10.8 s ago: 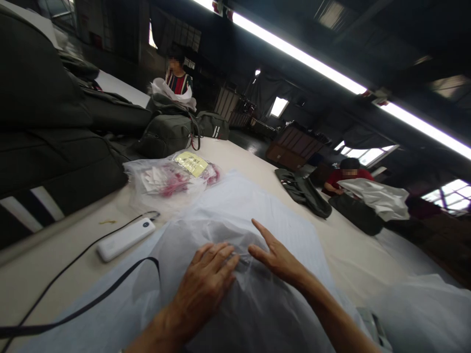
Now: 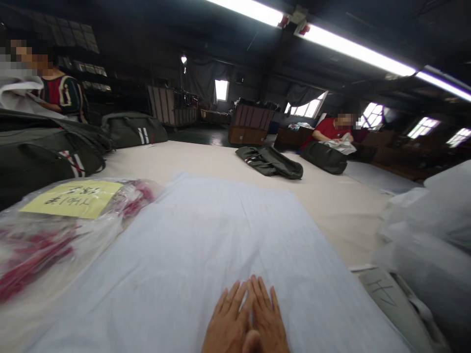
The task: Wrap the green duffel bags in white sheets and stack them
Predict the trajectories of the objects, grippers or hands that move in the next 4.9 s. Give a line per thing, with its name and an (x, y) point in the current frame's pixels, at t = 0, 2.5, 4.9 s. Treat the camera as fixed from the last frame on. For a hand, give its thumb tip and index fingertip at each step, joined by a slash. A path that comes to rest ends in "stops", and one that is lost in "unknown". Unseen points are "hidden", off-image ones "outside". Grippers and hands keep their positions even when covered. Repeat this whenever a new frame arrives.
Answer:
left hand: (252, 332)/(251, 295) (254, 320)/(255, 289) unknown
right hand: (245, 310)/(245, 285) outside (235, 225)/(242, 222)

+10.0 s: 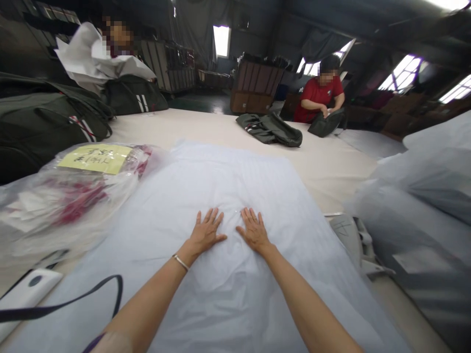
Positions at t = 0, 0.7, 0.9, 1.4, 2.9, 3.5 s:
left hand: (224, 235)/(224, 215) (218, 270)/(218, 245) (219, 270)/(217, 242) outside/(226, 312) outside outside
right hand: (237, 227)/(241, 211) (252, 298)/(254, 268) (259, 281)/(261, 256) outside outside outside

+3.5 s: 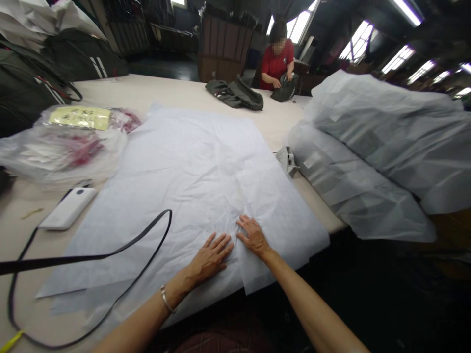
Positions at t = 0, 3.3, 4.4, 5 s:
white wrapping sheet: (206, 181) (206, 181) (214, 186) (216, 192)
left hand: (224, 263)/(233, 246) (246, 271)/(248, 262) (261, 247)/(263, 247) (275, 248)/(273, 240)
right hand: (239, 233)/(236, 221) (294, 177)/(298, 180) (266, 210)/(263, 209) (268, 203)/(266, 202)

